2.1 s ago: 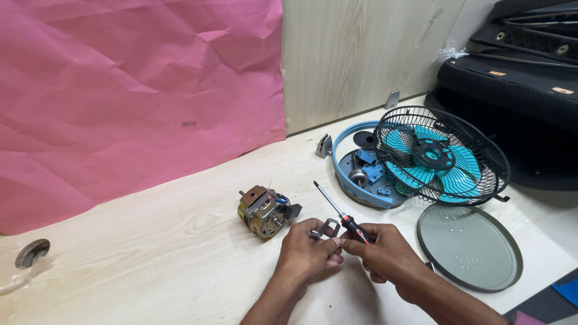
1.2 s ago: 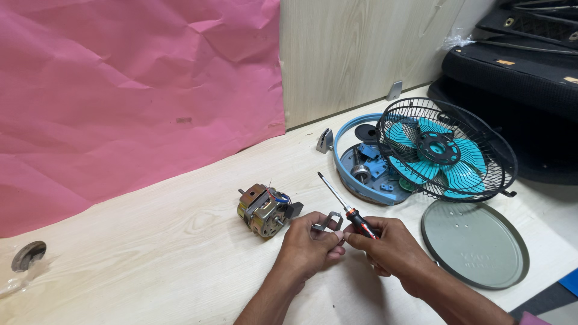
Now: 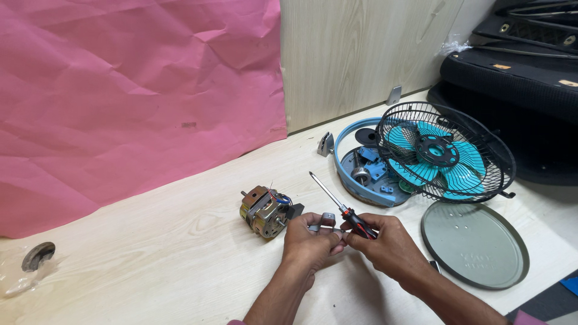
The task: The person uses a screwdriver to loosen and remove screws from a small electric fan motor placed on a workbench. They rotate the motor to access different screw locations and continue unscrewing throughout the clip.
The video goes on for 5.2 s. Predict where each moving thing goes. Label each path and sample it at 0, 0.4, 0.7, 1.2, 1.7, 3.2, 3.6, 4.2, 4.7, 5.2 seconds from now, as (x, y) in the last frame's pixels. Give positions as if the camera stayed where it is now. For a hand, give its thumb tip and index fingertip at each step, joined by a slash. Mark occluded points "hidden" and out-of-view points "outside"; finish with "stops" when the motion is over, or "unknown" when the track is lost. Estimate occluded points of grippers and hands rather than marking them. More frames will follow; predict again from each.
red and black screwdriver: (348, 214) (347, 214) (357, 209) (360, 203) (367, 202) (390, 157) (364, 155) (362, 160) (367, 157) (372, 157)
bent metal bracket: (325, 223) (326, 229) (334, 220) (341, 214) (343, 207) hidden hidden hidden hidden hidden
left hand: (339, 235)/(330, 223) (339, 243)/(330, 229) (348, 234)/(341, 220) (353, 228)/(347, 211) (355, 223)/(325, 196) (343, 177)/(357, 179) (324, 173)/(340, 177) (329, 182)/(343, 183) (334, 182)/(350, 189) (327, 175)/(348, 176)
right hand: (345, 237)/(347, 239) (343, 236)/(346, 245) (351, 230)/(353, 238) (358, 229)/(364, 227) (358, 227)/(367, 225) (374, 175)/(372, 179) (349, 178)/(345, 178) (341, 184)/(344, 184) (347, 180)/(348, 189) (355, 172)/(349, 183)

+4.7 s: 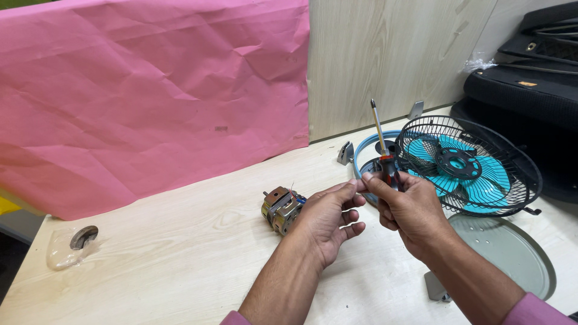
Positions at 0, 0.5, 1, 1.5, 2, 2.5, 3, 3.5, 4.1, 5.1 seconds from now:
red and black screwdriver: (387, 159) (391, 158) (384, 162) (395, 158) (391, 157) (403, 140) (400, 141) (380, 162) (373, 181) (384, 167)
left hand: (354, 181)/(370, 188) (348, 174)/(368, 176) (344, 180)/(363, 180) (349, 180)/(374, 182) (349, 179)/(372, 183) (358, 162)/(374, 166) (361, 157)/(370, 163) (338, 178)/(350, 190) (330, 198)/(355, 203) (335, 187)/(364, 192)
right hand: (367, 179)/(368, 188) (375, 172)/(369, 183) (368, 184)/(366, 186) (379, 175)/(371, 186) (373, 176)/(372, 185) (384, 154)/(375, 167) (380, 154)/(375, 171) (361, 179)/(361, 189) (361, 189)/(359, 206) (360, 180)/(365, 196)

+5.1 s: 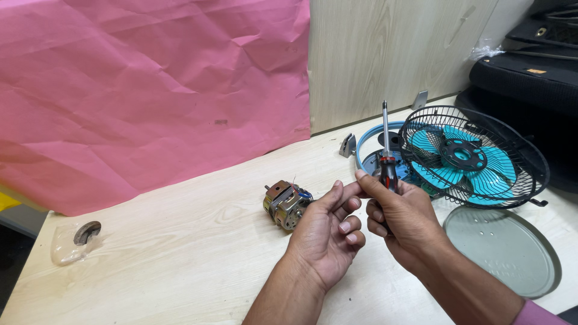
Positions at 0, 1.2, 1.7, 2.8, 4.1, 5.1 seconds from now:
red and black screwdriver: (387, 160) (383, 156) (381, 157) (366, 162) (375, 163) (330, 183)
left hand: (337, 181)/(366, 185) (331, 176)/(362, 177) (330, 176)/(360, 174) (314, 181)/(350, 179) (312, 186)/(355, 187) (308, 220)/(271, 186)
right hand: (362, 173)/(368, 189) (362, 168)/(360, 188) (347, 181)/(354, 182) (347, 192)/(345, 179) (358, 171)/(351, 191) (307, 209)/(321, 204)

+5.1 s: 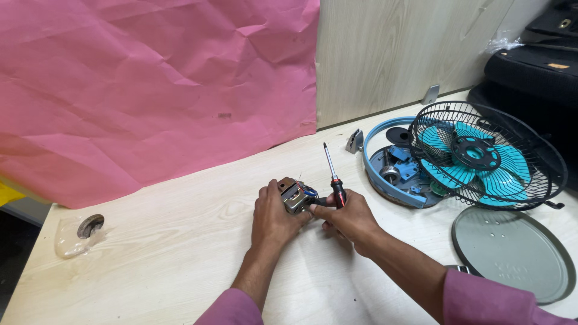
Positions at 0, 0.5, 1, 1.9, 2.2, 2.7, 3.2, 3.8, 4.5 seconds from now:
red and black screwdriver: (336, 182) (340, 171) (337, 177) (301, 189) (308, 180) (306, 187) (307, 180) (307, 246) (303, 245)
metal fan motor with capacitor: (293, 197) (294, 205) (275, 203) (257, 218) (268, 207) (269, 220) (274, 212) (264, 215) (262, 215)
left hand: (313, 220)/(275, 184) (301, 205)/(279, 203) (268, 195)/(274, 207) (282, 234)/(287, 254) (212, 248)/(216, 260) (264, 187)/(272, 203) (272, 202)/(265, 206) (264, 210)/(245, 212) (265, 211)/(244, 214)
right hand: (312, 209)/(327, 204) (315, 188)/(326, 194) (313, 188)/(322, 197) (272, 205)/(287, 220) (280, 189)/(297, 207) (284, 201)/(302, 212) (291, 187)/(298, 208) (315, 253)/(323, 265) (321, 246)/(310, 266)

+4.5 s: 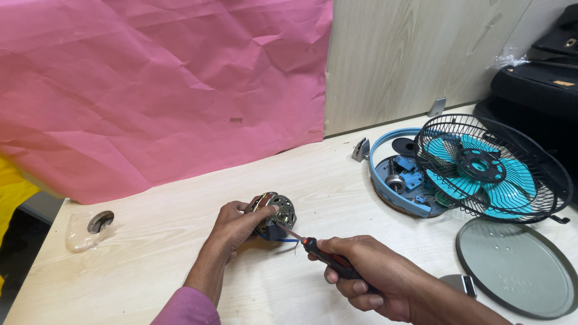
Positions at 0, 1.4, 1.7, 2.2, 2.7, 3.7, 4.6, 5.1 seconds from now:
red and black screwdriver: (311, 244) (323, 239) (325, 236) (331, 244) (328, 233) (336, 231) (334, 242) (336, 240)
left hand: (273, 211)/(252, 214) (282, 211)/(261, 218) (288, 213)/(263, 215) (292, 220)/(265, 215) (288, 212)/(262, 212) (289, 214)/(264, 214) (290, 213)/(263, 212) (291, 213)/(261, 209)
right hand: (328, 245)/(317, 265) (332, 247)/(335, 247) (343, 228)/(349, 231) (350, 253)/(357, 253) (350, 244)/(360, 233) (374, 222)/(370, 232) (360, 264)/(361, 255) (360, 250)/(364, 252)

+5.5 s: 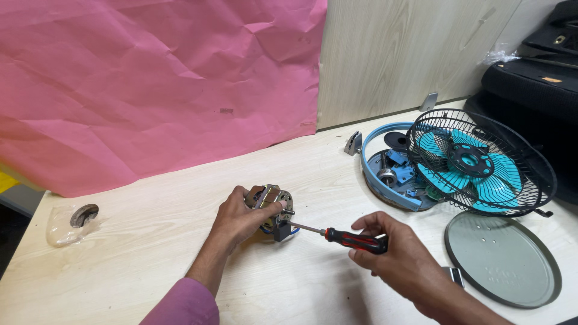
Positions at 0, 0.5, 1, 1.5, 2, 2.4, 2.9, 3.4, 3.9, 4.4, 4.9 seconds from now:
red and black screwdriver: (331, 234) (330, 240) (355, 232) (413, 219) (436, 226) (438, 224) (447, 222) (390, 220) (350, 217) (307, 178) (332, 192)
metal fan motor with capacitor: (270, 209) (269, 207) (273, 205) (281, 207) (281, 207) (281, 207) (281, 207) (288, 201) (261, 207) (287, 227) (294, 228)
small screw: (288, 223) (290, 211) (320, 197) hidden hidden hidden hidden hidden hidden hidden hidden
left hand: (284, 205)/(255, 202) (282, 204)/(254, 203) (288, 206)/(259, 199) (369, 187)/(365, 188) (402, 182)/(402, 185) (418, 183)/(412, 186) (353, 182)/(340, 192) (302, 223)/(290, 237) (256, 231)/(253, 240) (280, 226)/(281, 230) (285, 228)/(283, 230)
right hand: (350, 253)/(358, 239) (349, 263)/(351, 268) (367, 253)/(373, 262) (417, 238)/(416, 249) (445, 248)/(435, 256) (448, 246)/(439, 256) (435, 243)/(448, 259) (368, 245)/(389, 261) (331, 248)/(357, 264) (286, 211)/(305, 213) (307, 210)/(309, 225)

